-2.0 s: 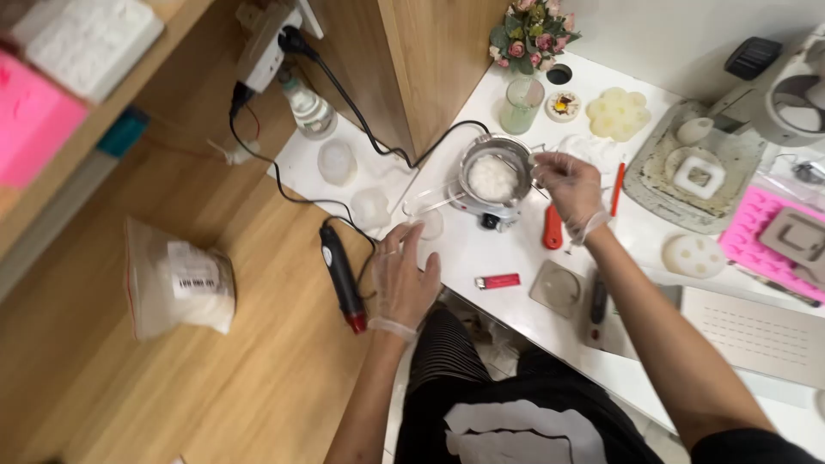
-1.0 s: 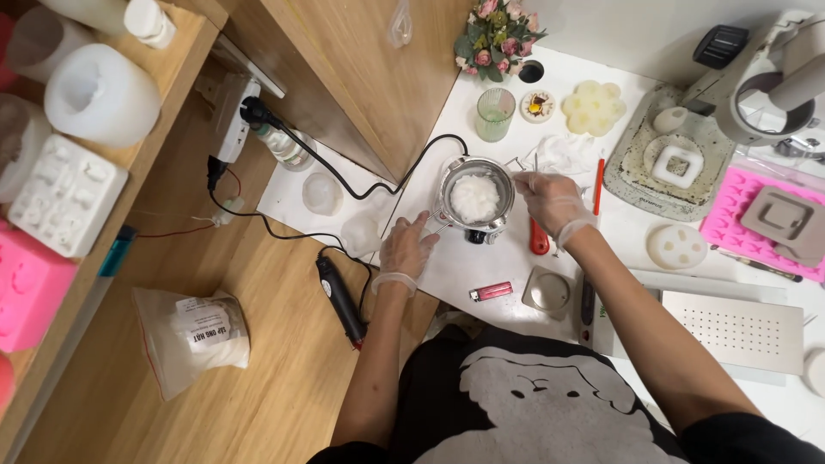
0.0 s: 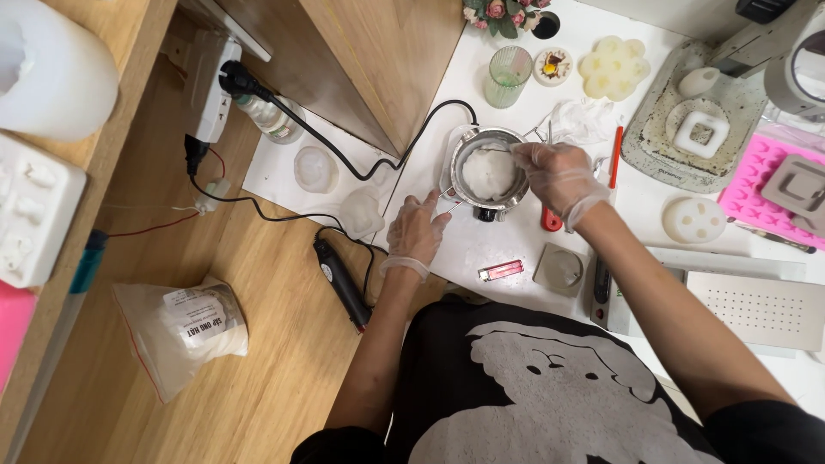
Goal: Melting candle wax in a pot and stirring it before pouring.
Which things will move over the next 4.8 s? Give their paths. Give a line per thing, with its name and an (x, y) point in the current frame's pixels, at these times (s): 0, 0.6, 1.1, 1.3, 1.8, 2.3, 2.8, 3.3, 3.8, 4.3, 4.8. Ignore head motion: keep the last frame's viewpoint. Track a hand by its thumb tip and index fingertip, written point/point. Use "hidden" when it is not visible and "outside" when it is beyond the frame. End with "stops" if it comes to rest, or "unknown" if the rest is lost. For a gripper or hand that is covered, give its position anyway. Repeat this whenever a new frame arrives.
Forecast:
thin metal stirring spoon: (503, 152) (503, 182) (530, 149) (534, 155) (533, 158) (531, 165) (536, 168) (523, 151) (529, 179) (528, 177) (531, 184)
left hand: (447, 219)/(435, 192) (446, 219)/(434, 192) (490, 227)/(491, 230) (486, 215)/(493, 221) (491, 216)/(493, 221) (456, 215)/(432, 166) (447, 213)/(436, 185) stops
right hand: (519, 157)/(517, 150) (511, 177)/(508, 175) (555, 150)/(550, 147) (565, 157)/(560, 156) (565, 159)/(557, 159) (542, 177)/(540, 169) (547, 179)/(544, 173) (524, 157)/(523, 154) (540, 178)/(533, 174) (543, 173)/(537, 165) (549, 183)/(542, 174)

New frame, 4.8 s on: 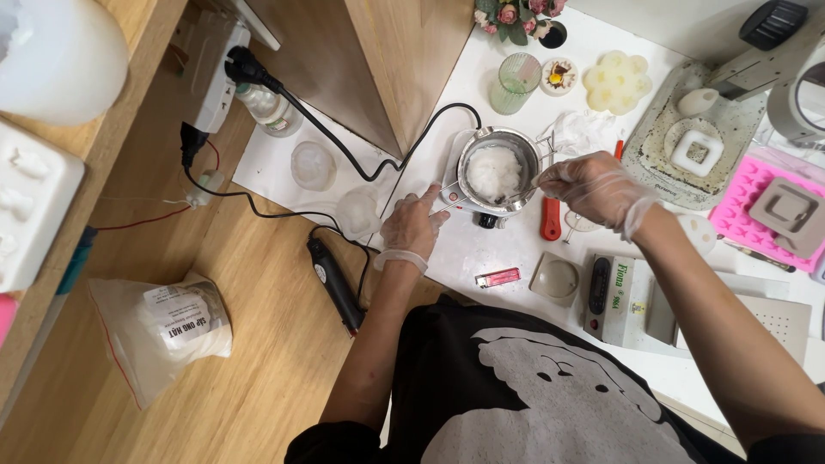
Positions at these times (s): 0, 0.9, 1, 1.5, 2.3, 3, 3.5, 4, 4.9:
thin metal stirring spoon: (530, 189) (539, 190) (537, 195) (537, 184) (542, 173) (519, 148) (500, 141) (520, 140) (518, 160)
left hand: (446, 215)/(435, 187) (486, 232)/(480, 236) (485, 230)/(481, 235) (486, 231)/(482, 235) (500, 233)/(498, 237) (492, 228)/(493, 234) (490, 229)/(489, 234) stops
right hand: (547, 190)/(540, 180) (582, 184)/(569, 184) (579, 196)/(564, 195) (563, 197)/(557, 191) (556, 160)/(556, 158) (530, 134)/(530, 128) (502, 131)/(502, 124) (547, 148)/(534, 141) (528, 169)/(522, 159)

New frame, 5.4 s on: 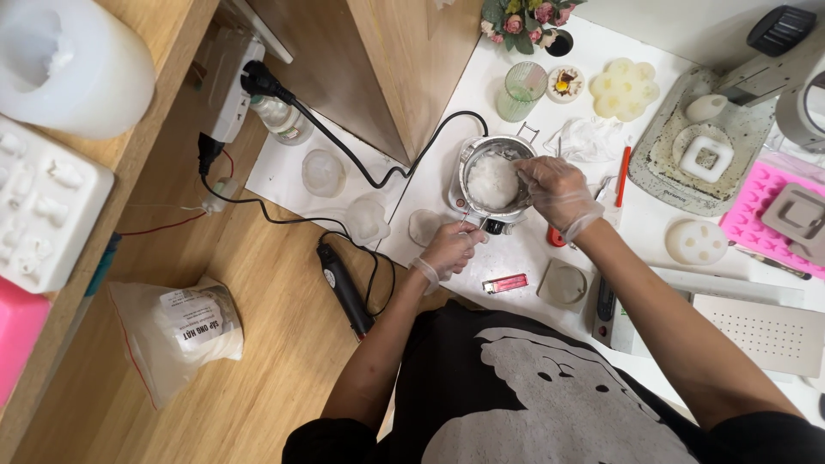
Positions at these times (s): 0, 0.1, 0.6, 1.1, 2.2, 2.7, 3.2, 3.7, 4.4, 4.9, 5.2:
small steel melting pot with wire handle: (498, 178) (500, 178) (501, 178) (504, 180) (506, 185) (506, 186) stops
thin metal stirring spoon: (517, 162) (520, 165) (524, 162) (524, 161) (514, 166) (503, 166) (502, 170) (497, 179) (497, 177) (495, 183) (498, 184)
left hand: (484, 234)/(483, 238) (480, 234)/(481, 237) (480, 233)/(478, 242) (475, 233)/(475, 242) (476, 237)/(474, 243) (474, 237)/(471, 244) (474, 239)/(471, 244) (473, 237)/(470, 244) (458, 225)/(455, 199) stops
right hand: (523, 174)/(517, 166) (529, 175)/(522, 166) (539, 172)/(532, 163) (543, 172)/(531, 164) (528, 166)/(521, 164) (527, 159)/(519, 162) (524, 157)/(518, 162) (517, 167)/(514, 170) (517, 169)/(515, 171) stops

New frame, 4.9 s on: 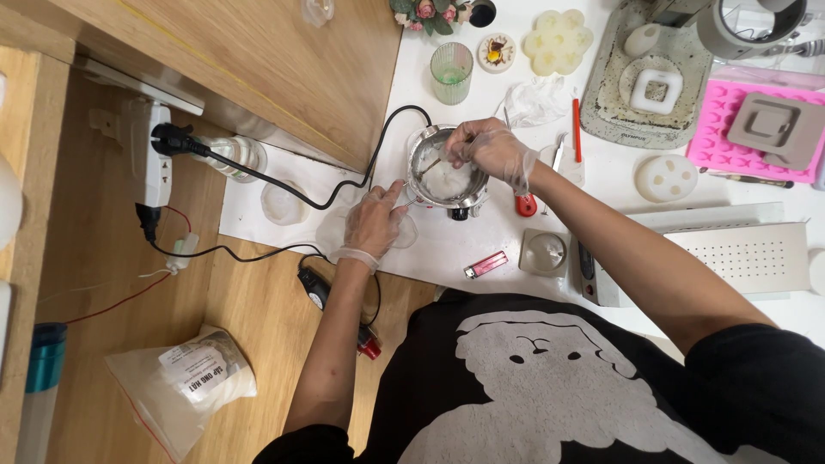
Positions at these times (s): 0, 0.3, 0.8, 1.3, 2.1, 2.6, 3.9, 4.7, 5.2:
thin metal stirring spoon: (433, 162) (434, 163) (477, 157) (453, 159) (476, 147) (481, 137) (471, 146) (481, 153) (472, 155)
left hand: (405, 208)/(401, 182) (405, 208)/(400, 182) (403, 209)/(398, 185) (402, 211)/(398, 186) (403, 210)/(398, 185) (403, 210)/(398, 185) (403, 212)/(395, 185) (416, 355)/(385, 338) unknown
right hand: (452, 149)/(451, 154) (453, 148)/(451, 153) (488, 154)/(485, 150) (463, 159)/(459, 156) (486, 137)/(482, 139) (502, 113)/(492, 127) (500, 143)/(497, 140) (499, 163)/(494, 155) (489, 165)/(481, 156)

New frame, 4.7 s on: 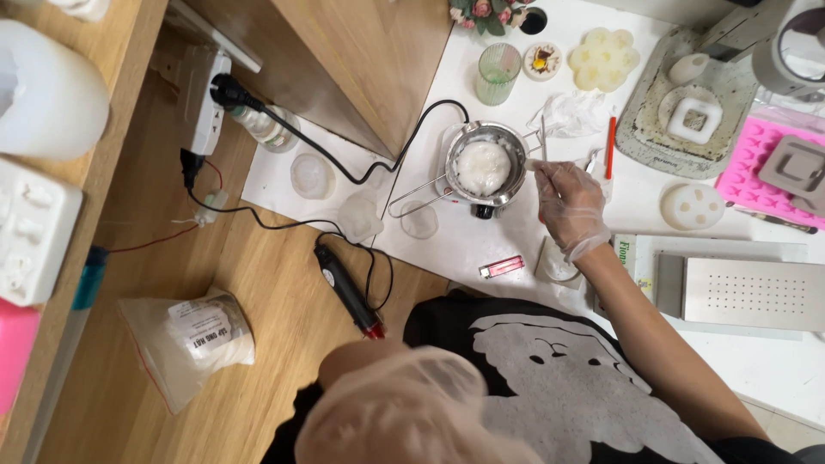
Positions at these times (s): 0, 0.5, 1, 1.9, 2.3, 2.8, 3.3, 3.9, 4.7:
small steel melting pot with wire handle: (487, 162) (487, 162) (487, 162) (487, 162) (473, 172) stops
thin metal stirring spoon: (522, 162) (512, 163) (520, 156) (496, 162) (486, 144) (500, 178) (479, 142) (490, 163) (498, 166)
right hand: (539, 174)/(535, 166) (528, 176)/(521, 165) (536, 169)/(532, 157) (528, 157)/(525, 149) (495, 141)/(488, 139) (504, 176)/(500, 175) (485, 149)/(478, 146) (493, 166)/(488, 165) (506, 161)/(500, 163)

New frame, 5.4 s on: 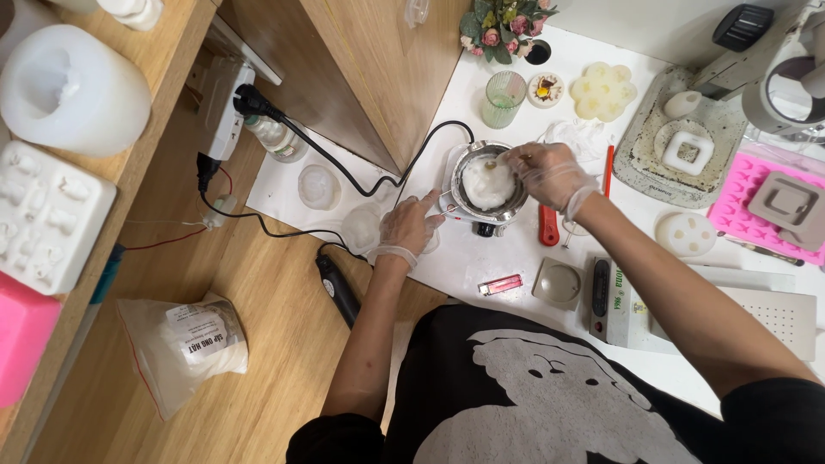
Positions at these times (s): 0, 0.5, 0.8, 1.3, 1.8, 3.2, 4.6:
thin metal stirring spoon: (500, 161) (522, 163) (509, 176) (512, 181) (514, 169) (517, 170) (498, 183)
right hand: (513, 160)/(506, 161) (542, 153)/(533, 156) (530, 168)/(519, 171) (544, 168)/(534, 171) (535, 173)/(527, 170) (533, 173)/(522, 171) (509, 185)/(502, 183)

